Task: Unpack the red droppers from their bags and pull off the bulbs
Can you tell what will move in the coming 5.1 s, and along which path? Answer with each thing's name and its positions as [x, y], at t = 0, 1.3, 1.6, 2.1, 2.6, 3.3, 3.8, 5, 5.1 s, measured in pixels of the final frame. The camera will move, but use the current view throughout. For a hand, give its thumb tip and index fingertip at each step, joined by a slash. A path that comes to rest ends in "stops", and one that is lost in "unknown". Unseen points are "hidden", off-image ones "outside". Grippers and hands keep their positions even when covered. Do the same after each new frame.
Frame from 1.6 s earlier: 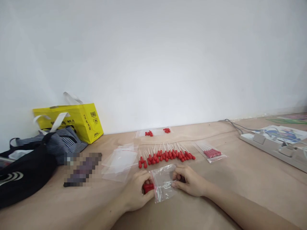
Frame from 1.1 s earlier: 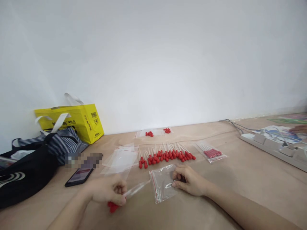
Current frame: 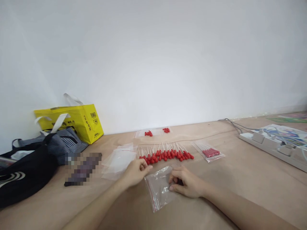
clear zip bag: [160, 188] [113, 169] [111, 168] [111, 166] [118, 164] [114, 161] [116, 161] hidden hidden
clear zip bag: [209, 150] [214, 153] [180, 172] [169, 190] [168, 191] [168, 189] [168, 191] [171, 188] [171, 188]
left hand: [151, 167]/[146, 169] [134, 163]/[134, 162] [142, 165]/[143, 168] [123, 162]/[116, 156] [126, 159]/[129, 160] [125, 159]/[125, 153] [144, 170]/[144, 173] [164, 186]/[158, 176] [164, 186]/[156, 175]
right hand: [171, 190]/[171, 186] [210, 148]/[214, 154] [182, 168]/[183, 166] [173, 175]/[173, 168] [173, 196]/[161, 189] [169, 194]/[161, 190] [171, 211]/[159, 187] [167, 206]/[160, 180] [166, 205]/[160, 180]

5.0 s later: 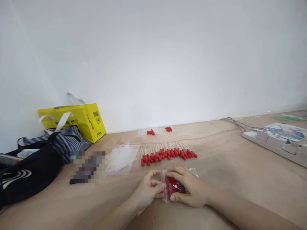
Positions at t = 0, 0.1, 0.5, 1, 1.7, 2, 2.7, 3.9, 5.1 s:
clear zip bag: [177, 185] [176, 185] [177, 187] [177, 190] [176, 190] [176, 188] [171, 182] [167, 187] [164, 187]
bunch of red droppers: hidden hidden hidden hidden hidden hidden hidden [162, 185] [127, 192]
left hand: [169, 184]/[161, 174] [169, 183]/[160, 173] [171, 187]/[160, 173] [172, 189]/[162, 174] [170, 187]/[161, 177] [169, 184]/[163, 176] [159, 181]/[158, 178] [164, 188]/[168, 181] [126, 199]/[125, 198]
right hand: [172, 204]/[164, 178] [171, 203]/[164, 178] [172, 180]/[161, 177] [170, 181]/[168, 185] [167, 184]/[163, 187] [168, 180]/[166, 184] [173, 180]/[167, 173] [178, 189]/[166, 178] [178, 188]/[166, 179]

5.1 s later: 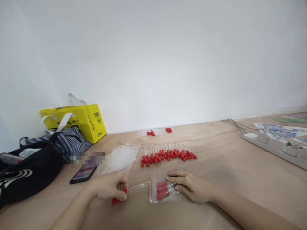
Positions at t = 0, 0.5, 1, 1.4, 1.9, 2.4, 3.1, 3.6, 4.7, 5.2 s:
bunch of red droppers: [127, 192] [157, 152] hidden hidden hidden hidden hidden hidden hidden hidden
bunch of red droppers: [165, 190] [165, 190] [165, 190] [165, 190] [164, 185] [160, 182] [149, 180] [145, 182] hidden [147, 154]
left hand: [125, 200]/[124, 198] [163, 148]/[161, 150] unknown
right hand: [177, 189]/[166, 180] [177, 189]/[165, 180] [177, 189]/[165, 180] [177, 189]/[165, 180] [175, 185]/[167, 179] [174, 184]/[171, 180] stops

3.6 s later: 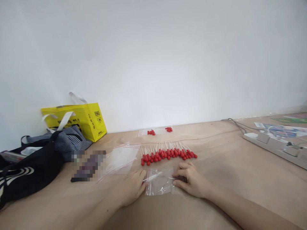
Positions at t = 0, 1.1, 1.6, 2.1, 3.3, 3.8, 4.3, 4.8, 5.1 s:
clear zip bag: [160, 182] [160, 182] [160, 182] [160, 182] [163, 182] [160, 189] [154, 186] [120, 158] [120, 158]
bunch of red droppers: [145, 180] hidden [147, 153] [145, 155] [146, 155] hidden hidden hidden hidden
right hand: [175, 183]/[173, 179] [174, 184]/[172, 180] [175, 184]/[172, 180] [175, 184]/[172, 180] [175, 180]/[169, 177] [176, 205]/[164, 187] [178, 210]/[164, 181] [178, 210]/[165, 181] [175, 188]/[166, 172]

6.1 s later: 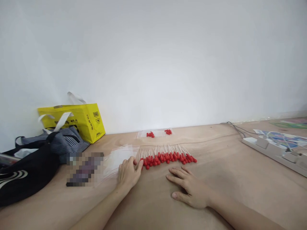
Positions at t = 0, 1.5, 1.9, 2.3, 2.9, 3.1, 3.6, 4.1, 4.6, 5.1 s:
red dropper bulb: [141, 164] [158, 180] [158, 180] [150, 177] [145, 175] stops
glass dropper tube: [142, 154] [163, 177] [163, 177] [171, 169] [168, 169] [165, 172] [163, 176] stops
red dropper bulb: hidden [138, 165] [138, 165] [138, 165] [138, 165] [138, 165] [137, 166] [152, 173] [159, 181] [159, 184]
glass dropper tube: hidden [139, 157] [139, 157] [139, 157] [139, 157] [139, 157] [139, 157] [162, 165] [166, 181] [166, 184]
left hand: [140, 161]/[137, 166] [157, 179]/[158, 184] [156, 180]/[157, 185] [149, 176]/[151, 180] [147, 178]/[144, 180] [143, 171]/[140, 173] [138, 166]/[136, 169] [148, 175]/[148, 177] [159, 183]/[161, 180] [156, 184]/[157, 189]
right hand: [174, 200]/[166, 177] [167, 178]/[166, 182] [168, 179]/[167, 185] [176, 172]/[173, 175] [174, 172]/[170, 175] [168, 176]/[165, 177] [171, 173]/[168, 174] [173, 174]/[169, 161] [167, 179]/[161, 177] [168, 183]/[166, 187]

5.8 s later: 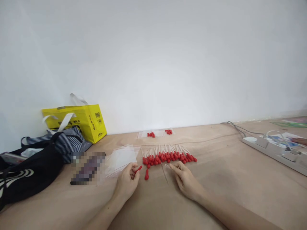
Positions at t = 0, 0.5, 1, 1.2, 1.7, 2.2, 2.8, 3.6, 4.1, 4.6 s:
glass dropper tube: [169, 165] [166, 169] [165, 173] stops
red dropper bulb: hidden hidden [144, 161] [143, 161] [145, 170] [159, 175] [159, 181] [135, 169] [138, 172] hidden
glass dropper tube: hidden hidden [143, 153] [143, 153] [156, 159] [166, 175] [166, 181] [172, 164] [166, 170] [166, 175]
left hand: [139, 171]/[140, 168] [142, 167]/[142, 172] [149, 164]/[146, 162] [148, 162]/[146, 161] [143, 172]/[143, 170] [159, 179]/[161, 174] [157, 180]/[159, 185] [136, 171]/[136, 167] [138, 168]/[138, 167] [144, 157]/[140, 164]
right hand: [177, 174]/[167, 168] [170, 172]/[165, 167] [170, 168]/[168, 166] [170, 170]/[168, 166] [173, 172]/[168, 163] [167, 177]/[161, 175] [167, 182]/[165, 185] [179, 172]/[170, 167] [170, 173]/[167, 174] [173, 168]/[174, 176]

